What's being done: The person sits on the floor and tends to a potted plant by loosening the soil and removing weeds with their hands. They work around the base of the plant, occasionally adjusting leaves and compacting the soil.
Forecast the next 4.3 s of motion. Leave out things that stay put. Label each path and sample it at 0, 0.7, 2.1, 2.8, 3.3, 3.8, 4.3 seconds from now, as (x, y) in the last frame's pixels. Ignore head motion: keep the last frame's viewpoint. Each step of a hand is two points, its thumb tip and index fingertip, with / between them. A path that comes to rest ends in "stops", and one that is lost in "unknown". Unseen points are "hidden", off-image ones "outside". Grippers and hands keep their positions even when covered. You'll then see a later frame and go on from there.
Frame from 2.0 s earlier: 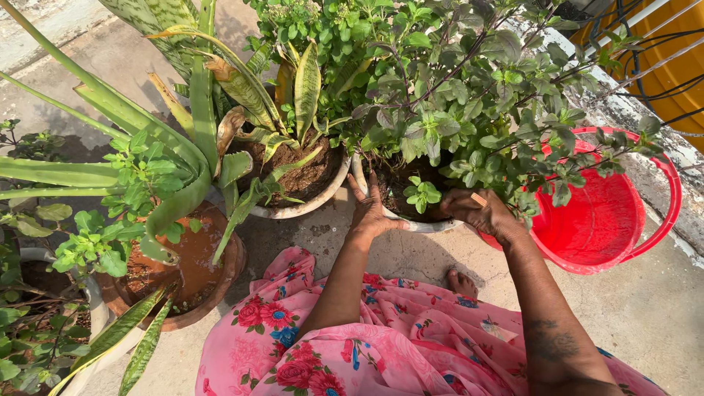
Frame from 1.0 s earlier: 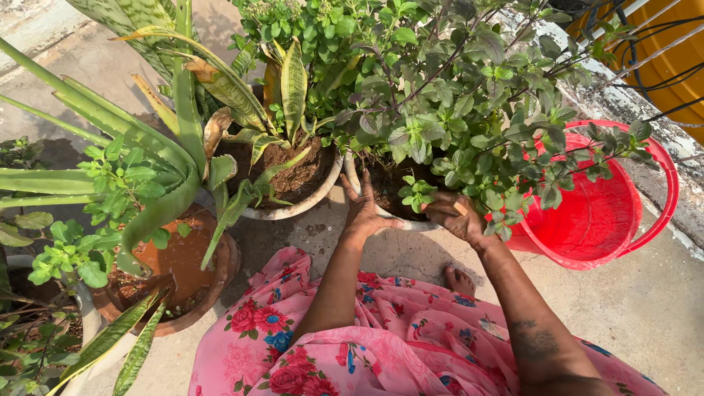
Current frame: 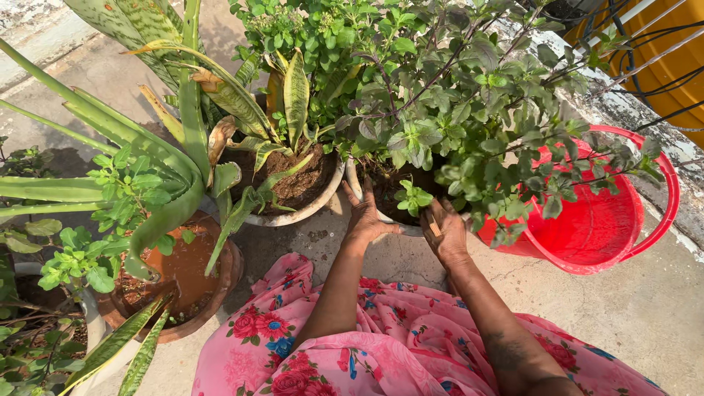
small wooden digging stick: (435, 228) (452, 209) (446, 221) (433, 228) stops
left hand: (402, 230)/(362, 173) (401, 227)/(362, 172) (398, 230)/(358, 175) (395, 223)/(361, 188) stops
right hand: (427, 214)/(428, 201) (435, 202)/(430, 188) (431, 213)/(429, 204) (421, 224)/(418, 211) stops

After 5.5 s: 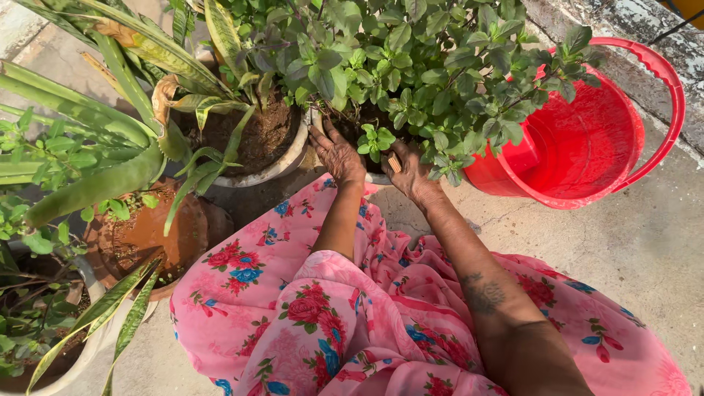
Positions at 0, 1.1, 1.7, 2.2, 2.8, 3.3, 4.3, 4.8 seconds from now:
small wooden digging stick: (394, 164) (417, 154) (434, 148) (425, 147) (434, 150) (441, 152) (422, 161) (403, 150)
right hand: (387, 161)/(390, 146) (392, 147)/(396, 134) (402, 144)/(405, 131) (387, 143)/(388, 135) (391, 154)/(395, 141) (414, 150)/(422, 132) (399, 159)/(396, 153) (406, 153)/(406, 129)

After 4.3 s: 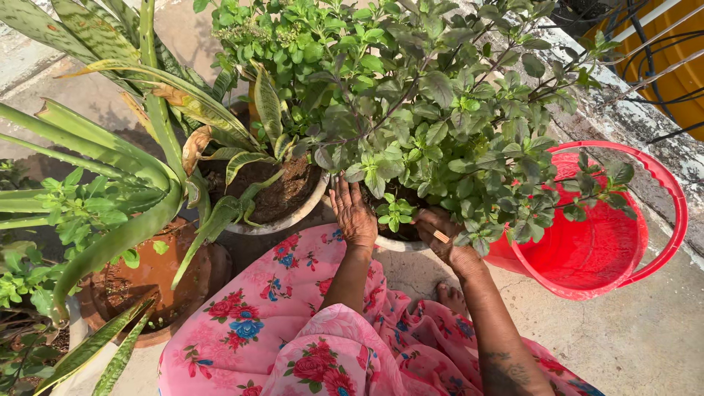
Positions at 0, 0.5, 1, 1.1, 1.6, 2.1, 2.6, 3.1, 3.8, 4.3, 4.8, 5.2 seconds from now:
small wooden digging stick: (441, 236) (421, 220) (453, 205) (477, 203) (461, 215) (444, 217) (454, 216) (452, 216) (444, 213) (435, 211) (425, 191) (430, 214)
right hand: (419, 232)/(415, 225) (423, 223)/(426, 200) (440, 191)/(443, 183) (459, 187)/(454, 179) (439, 208)/(436, 191) (427, 213)/(426, 198) (451, 199)/(440, 196) (431, 208)/(431, 198) (429, 209)/(430, 195) (423, 210)/(424, 200) (416, 201)/(414, 191) (420, 219)/(417, 206)

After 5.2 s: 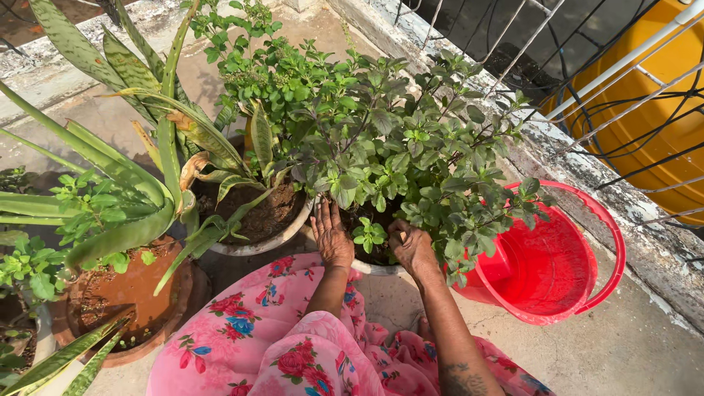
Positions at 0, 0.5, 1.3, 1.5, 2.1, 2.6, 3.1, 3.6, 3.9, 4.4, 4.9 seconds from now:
white pot with basil plant: (374, 225) (374, 225) (374, 225) (374, 225) (375, 215) (373, 219) (371, 266) (371, 277) stops
small wooden digging stick: (403, 235) (407, 225) (416, 219) (413, 227) (385, 277) (372, 276) (381, 335) (424, 292) (421, 279) (400, 261) (401, 253)
left hand: (342, 234)/(333, 201) (345, 228)/(335, 208) (367, 254)/(338, 210) (369, 264)/(342, 212) (358, 256)/(364, 247) (362, 252)/(365, 243) (346, 288)/(343, 280) (373, 289)/(363, 254) (346, 251)/(341, 219) (324, 230)/(328, 228) (348, 229)/(347, 203)
right hand: (393, 240)/(391, 228) (405, 234)/(394, 225) (403, 230)/(400, 222) (404, 236)/(403, 224) (395, 273)/(381, 250) (382, 264)/(377, 253) (384, 319)/(374, 300) (397, 297)/(399, 284) (392, 270)/(395, 259) (401, 245)/(383, 240) (388, 253)/(383, 241)

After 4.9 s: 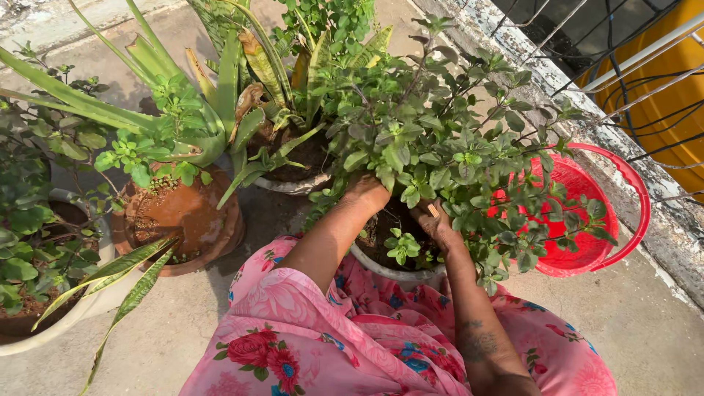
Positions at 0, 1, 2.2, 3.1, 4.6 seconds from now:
small wooden digging stick: (432, 209) hidden (453, 194) (455, 185) (449, 204)
left hand: (391, 176)/(393, 151) (391, 180)/(393, 168) (399, 194)/(398, 190) (387, 196)/(394, 189) (381, 189)/(386, 183)
right hand: (421, 207)/(415, 196) (416, 208)/(410, 199) (455, 189)/(439, 186) (447, 185)/(434, 190) (448, 191)/(434, 188)

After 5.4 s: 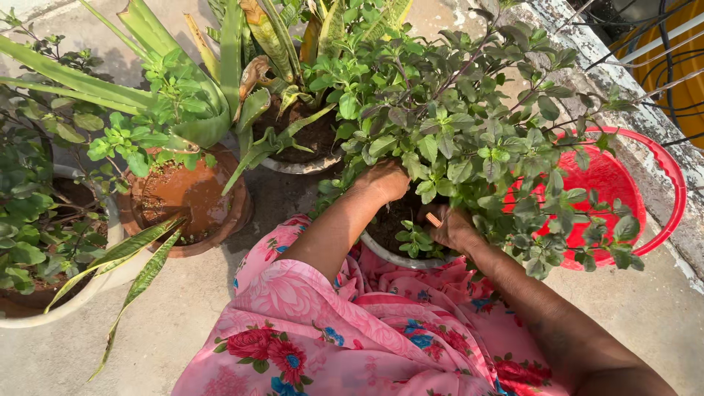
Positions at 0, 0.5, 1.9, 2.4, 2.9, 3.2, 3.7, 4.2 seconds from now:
small wooden digging stick: (433, 219) (467, 200) (440, 173) (447, 180) (454, 188) (458, 192) (465, 200) (471, 189)
left hand: (407, 179)/(406, 171) (390, 168)/(393, 154) (378, 154)/(376, 154) (387, 158)/(379, 147) (389, 156)/(375, 143) (398, 156)/(387, 142) (414, 203)/(409, 184) unknown
right hand: (435, 214)/(427, 214) (467, 192)/(455, 189) (425, 159)/(411, 160) (416, 192)/(411, 187) (421, 199)/(418, 195) (439, 211)/(434, 197) (443, 212)/(443, 206) (441, 216)/(436, 206)

